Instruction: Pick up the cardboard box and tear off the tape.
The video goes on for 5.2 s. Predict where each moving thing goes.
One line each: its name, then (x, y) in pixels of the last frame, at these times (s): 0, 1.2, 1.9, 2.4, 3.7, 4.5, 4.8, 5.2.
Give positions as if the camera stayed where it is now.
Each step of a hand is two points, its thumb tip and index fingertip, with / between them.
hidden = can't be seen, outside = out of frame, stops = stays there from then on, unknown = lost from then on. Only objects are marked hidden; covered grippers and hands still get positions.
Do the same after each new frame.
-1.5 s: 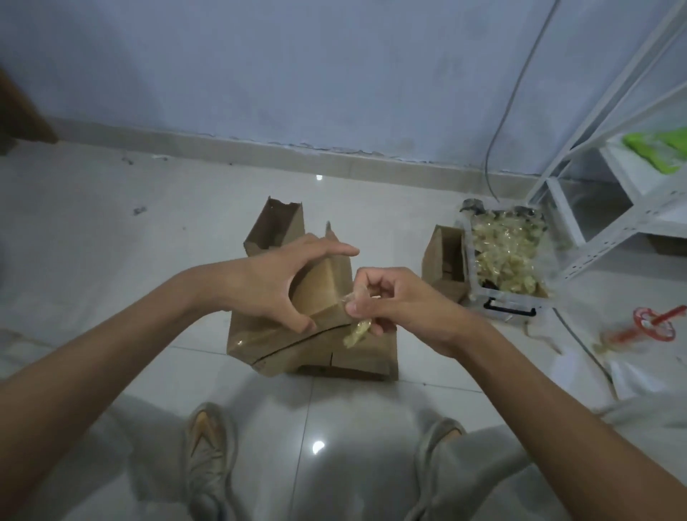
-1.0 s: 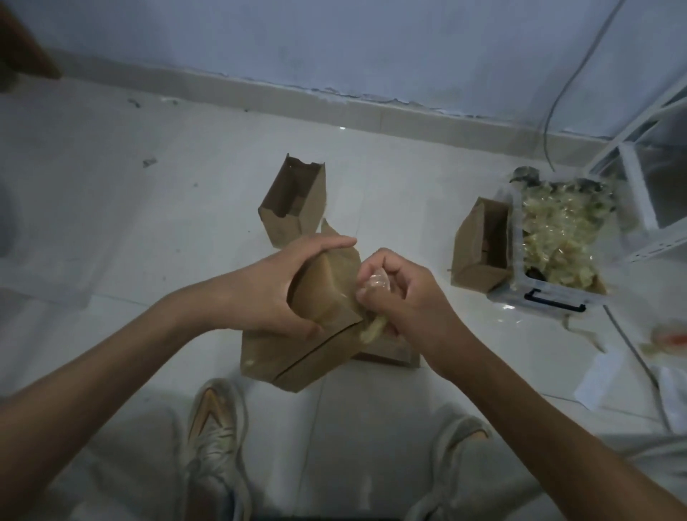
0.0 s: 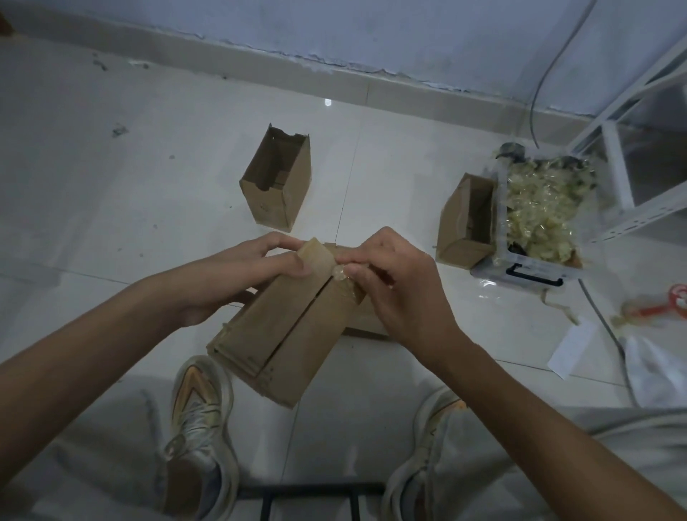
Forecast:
brown cardboard box: (286, 325) (300, 334) (293, 320) (295, 288) (293, 356) (300, 331) (316, 318) (405, 275)
crumpled piece of clear yellowish tape: (342, 275) (344, 289) (350, 278) (339, 272) (336, 297) (357, 256) (368, 256) hidden
left hand: (323, 264)/(312, 249) (348, 306)/(324, 257) (334, 296)/(304, 247) (331, 291)/(294, 230) (335, 310)/(302, 280) (329, 289)/(302, 259) (359, 276)/(323, 245) (455, 238)/(410, 208)
right hand: (351, 262)/(342, 254) (343, 262)/(333, 257) (350, 278)/(349, 278) (349, 257)/(348, 272) (342, 297)/(355, 313) (352, 268)/(348, 245) (368, 256)/(374, 280) (497, 181)/(506, 235)

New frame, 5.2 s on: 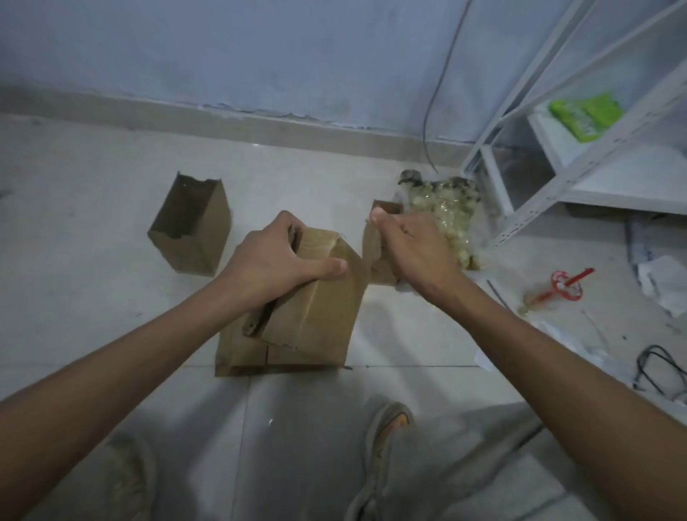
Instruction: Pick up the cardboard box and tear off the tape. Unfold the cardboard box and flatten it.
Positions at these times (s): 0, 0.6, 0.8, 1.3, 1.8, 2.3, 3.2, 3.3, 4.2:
brown cardboard box: (311, 301) (380, 270) (355, 280) (224, 323) (172, 341) (210, 333) (229, 299) (246, 289) (407, 245)
left hand: (348, 261)/(310, 238) (415, 239)/(377, 217) (395, 251)/(363, 224) (269, 290)/(244, 246) (207, 294)/(185, 247) (215, 274)/(206, 245) (232, 256)/(211, 232) (254, 247)/(231, 221) (442, 219)/(411, 199)
right hand: (378, 207)/(393, 252) (483, 216)/(483, 205) (449, 214)/(443, 205) (266, 266)/(261, 261) (200, 265)/(206, 269) (236, 247)/(240, 248) (287, 235)/(290, 231) (307, 228)/(312, 201) (466, 222)/(471, 233)

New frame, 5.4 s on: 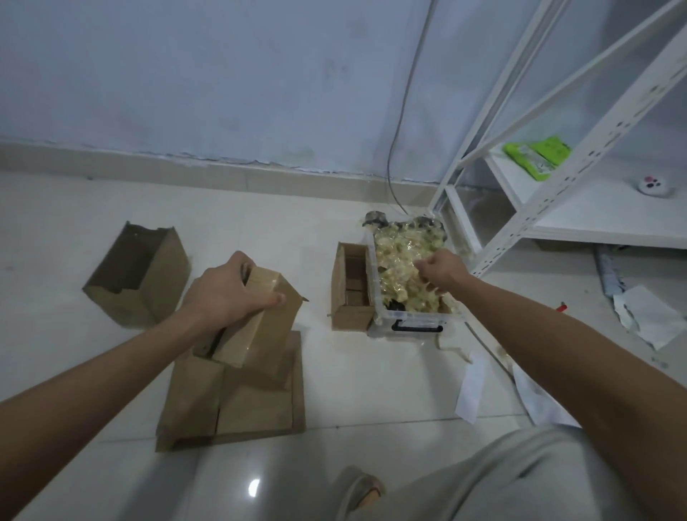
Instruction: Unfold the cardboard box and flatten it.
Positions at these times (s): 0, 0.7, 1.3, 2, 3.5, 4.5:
brown cardboard box: (258, 325) (269, 329) (267, 332) (243, 333) (132, 433) (129, 396)
left hand: (287, 295)/(254, 274) (296, 297)/(267, 276) (296, 301)/(265, 280) (278, 294)/(238, 281) (81, 373)/(78, 414) (76, 396)/(62, 372)
right hand: (417, 262)/(423, 278) (417, 256)/(418, 276) (422, 273)/(418, 277) (306, 309)/(313, 319) (162, 405)/(181, 336) (185, 384)/(200, 411)

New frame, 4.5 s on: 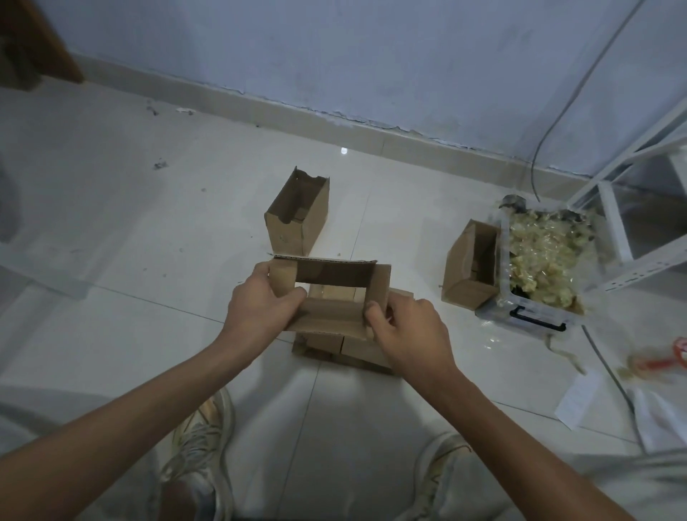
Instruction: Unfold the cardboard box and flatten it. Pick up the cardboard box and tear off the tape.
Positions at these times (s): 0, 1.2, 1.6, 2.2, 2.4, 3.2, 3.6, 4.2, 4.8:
brown cardboard box: (331, 299) (352, 322) (372, 280) (365, 290) (366, 292) (367, 292) (367, 303) (357, 346) (357, 346)
brown cardboard box: (471, 265) (471, 265) (471, 265) (471, 265) (471, 265) (471, 265) (471, 265) (474, 259) (420, 269)
left hand: (299, 288)/(287, 269) (320, 316)/(306, 312) (346, 296)/(319, 290) (338, 321)/(311, 298) (338, 321)/(311, 299) (338, 322)/(309, 295) (340, 322)/(316, 298) (357, 337)/(336, 305) (349, 337)/(333, 312)
right hand: (373, 301)/(377, 325) (374, 331)/(386, 332) (387, 311)/(408, 314) (378, 325)/(407, 323) (380, 324)/(387, 333) (378, 328)/(384, 332) (381, 334)/(378, 341) (461, 292)/(475, 278) (452, 279)/(454, 278)

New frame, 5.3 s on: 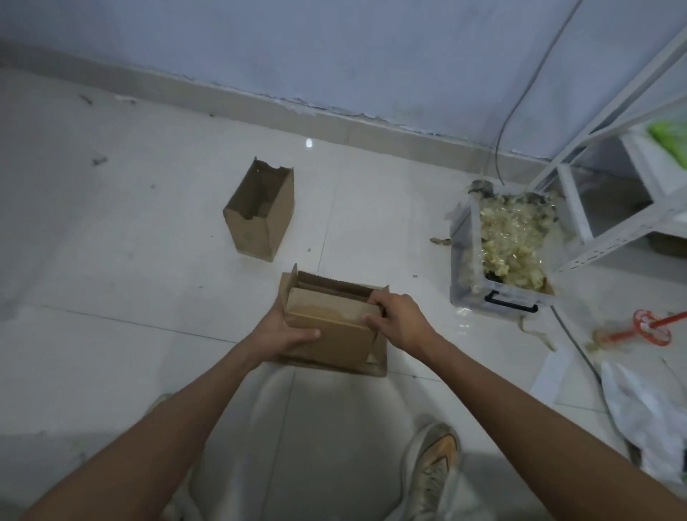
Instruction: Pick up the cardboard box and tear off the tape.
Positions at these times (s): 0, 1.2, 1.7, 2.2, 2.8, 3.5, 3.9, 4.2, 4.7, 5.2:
brown cardboard box: (333, 319) (314, 291) (301, 310) (269, 318) (267, 322) (255, 300) (251, 297) (250, 298) (252, 302) (258, 310)
left hand: (322, 336)/(303, 300) (280, 334)/(248, 234) (200, 224)/(239, 257) (273, 307)/(234, 224) (313, 349)/(286, 237) (293, 346)/(295, 237) (290, 346)/(289, 235) (291, 347)/(290, 236) (289, 346)/(291, 244) (308, 339)/(297, 237)
right hand: (363, 316)/(371, 317) (369, 266)/(392, 232) (367, 294)/(364, 266) (344, 313)/(346, 297) (308, 324)/(321, 283) (309, 333)/(315, 309) (315, 320)/(322, 298) (316, 315)/(319, 297) (324, 310)/(330, 310) (337, 299)/(345, 305)

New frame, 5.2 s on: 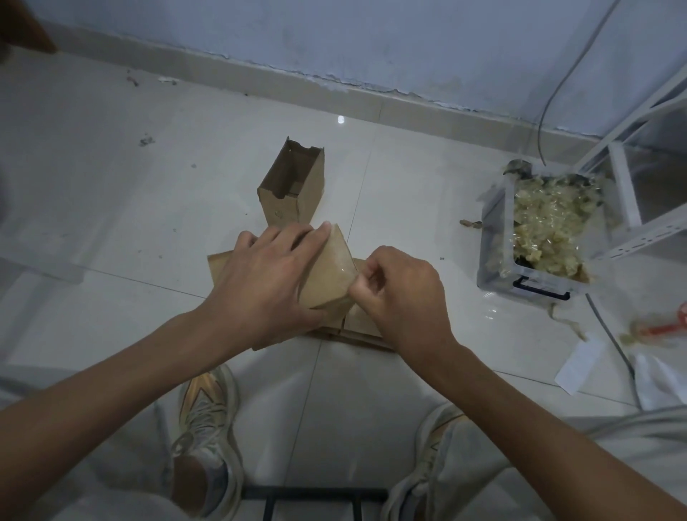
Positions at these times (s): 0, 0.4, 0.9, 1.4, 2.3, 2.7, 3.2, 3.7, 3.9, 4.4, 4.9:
brown cardboard box: (290, 284) (286, 282) (288, 282) (286, 294) (289, 288) (291, 287) (287, 279) (301, 286) (299, 288) (303, 291) (304, 284)
left hand: (335, 311)/(327, 217) (320, 324)/(322, 230) (323, 324)/(301, 233) (307, 342)/(297, 252) (310, 333)/(306, 243) (308, 331)/(306, 242) (300, 324)/(302, 231) (307, 335)/(318, 240) (307, 338)/(318, 244) (312, 340)/(322, 246) (323, 338)/(323, 236)
right hand: (362, 276)/(369, 282) (338, 284)/(356, 293) (328, 292)/(362, 290) (359, 307)/(366, 310) (345, 277)/(370, 301) (352, 274)/(366, 294) (352, 249)/(371, 280) (363, 261)/(383, 280) (356, 265)/(366, 246) (369, 249)/(372, 258) (363, 238)/(356, 242)

